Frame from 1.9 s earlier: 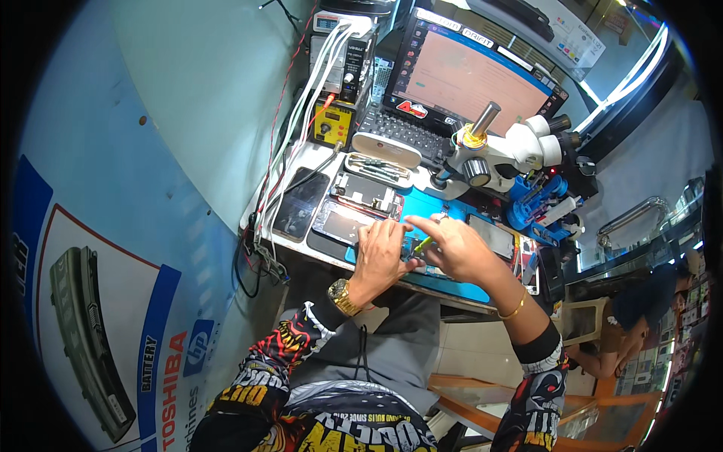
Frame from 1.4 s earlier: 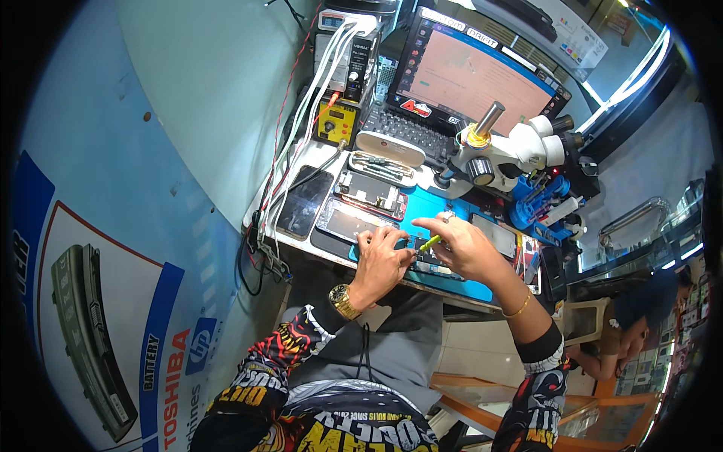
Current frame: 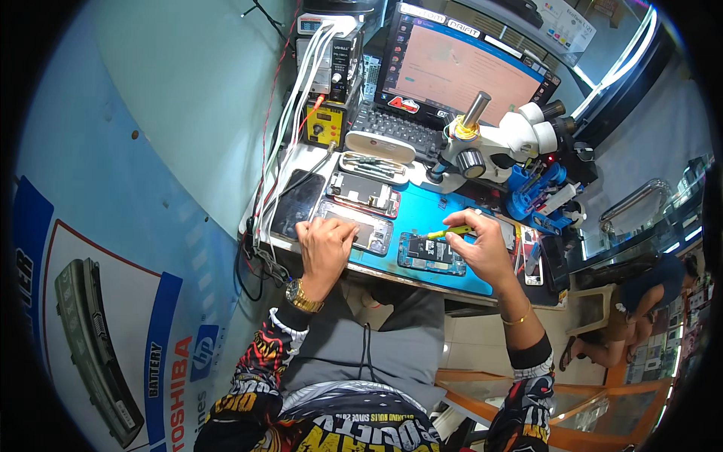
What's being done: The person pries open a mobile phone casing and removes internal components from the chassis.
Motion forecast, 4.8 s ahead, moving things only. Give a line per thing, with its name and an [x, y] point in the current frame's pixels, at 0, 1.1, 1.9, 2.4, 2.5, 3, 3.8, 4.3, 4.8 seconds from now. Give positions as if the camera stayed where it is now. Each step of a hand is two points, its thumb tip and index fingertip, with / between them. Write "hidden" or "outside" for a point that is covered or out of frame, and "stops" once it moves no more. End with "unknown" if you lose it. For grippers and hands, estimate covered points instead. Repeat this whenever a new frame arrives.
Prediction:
yellow-green handled tool: [448, 232] [426, 282] [491, 268] stops
left hand: [358, 233]/[354, 229] [391, 273]/[397, 263] [252, 381]/[448, 392] [406, 275]/[420, 229] [406, 272]/[421, 228] [405, 270]/[423, 230] [406, 270]/[422, 230] [406, 273]/[420, 231] [407, 276]/[410, 219]
right hand: [447, 235]/[446, 224] [412, 292]/[415, 279] [485, 276]/[493, 264] [462, 275]/[466, 262] [464, 276]/[469, 263] [475, 278]/[484, 266] [461, 272]/[468, 253] [458, 280]/[465, 251] [456, 281]/[446, 234]

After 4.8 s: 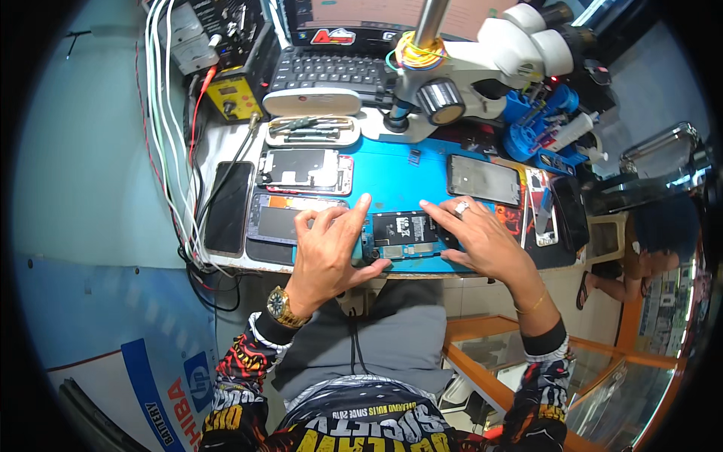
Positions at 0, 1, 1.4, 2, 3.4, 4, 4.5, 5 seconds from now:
blue phone motherboard: [409, 250] [407, 251] [419, 250] [415, 244] [395, 266] [396, 271] [396, 272] [418, 245]
left hand: [382, 262]/[366, 195] [383, 263]/[370, 220] [401, 266]/[401, 247] [373, 249]/[350, 194] [355, 270]/[354, 254] [383, 326]/[388, 326] [379, 325]/[366, 306] [349, 287]/[356, 267]
right hand: [447, 255]/[425, 201] [446, 255]/[421, 199] [447, 257]/[426, 198] [462, 238]/[444, 193] [424, 262]/[435, 227] [449, 249]/[450, 205] [450, 257]/[455, 204] [470, 232]/[468, 216]

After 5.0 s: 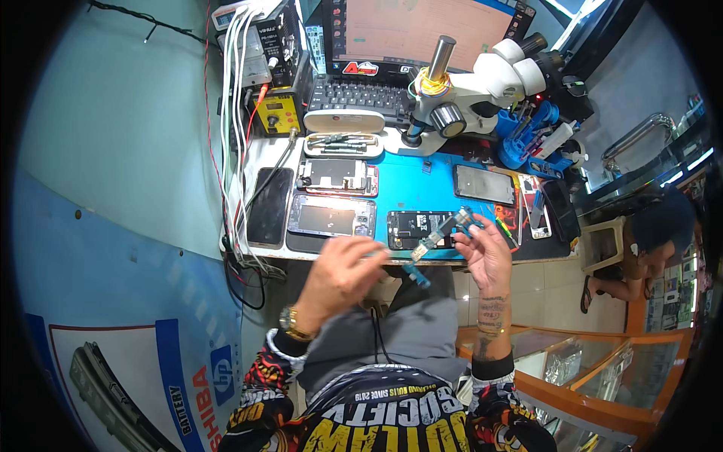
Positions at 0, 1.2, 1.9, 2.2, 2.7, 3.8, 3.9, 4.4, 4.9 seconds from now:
blue phone motherboard: [433, 240] [463, 272] [473, 281] [472, 284] [469, 282] [468, 289] [467, 291] [463, 293] [461, 284]
purple-gray phone casing frame: [332, 217] [372, 223] [431, 231] [431, 229] [434, 230] [460, 206] [473, 199] [491, 181] [489, 183]
left hand: [376, 274]/[384, 252] [351, 249]/[354, 244] [410, 258]/[420, 232] [409, 252]/[427, 203] [404, 250]/[430, 200] [438, 230]/[448, 185] [453, 224]/[459, 179] [475, 206]/[479, 165] [478, 204]/[483, 163]
right hand: [475, 228]/[473, 215] [494, 253]/[494, 247] [503, 266]/[503, 259] [501, 269]/[501, 263] [495, 269]/[496, 264] [495, 276]/[496, 269] [496, 278]/[496, 271] [490, 283]/[490, 276] [493, 272]/[494, 267]

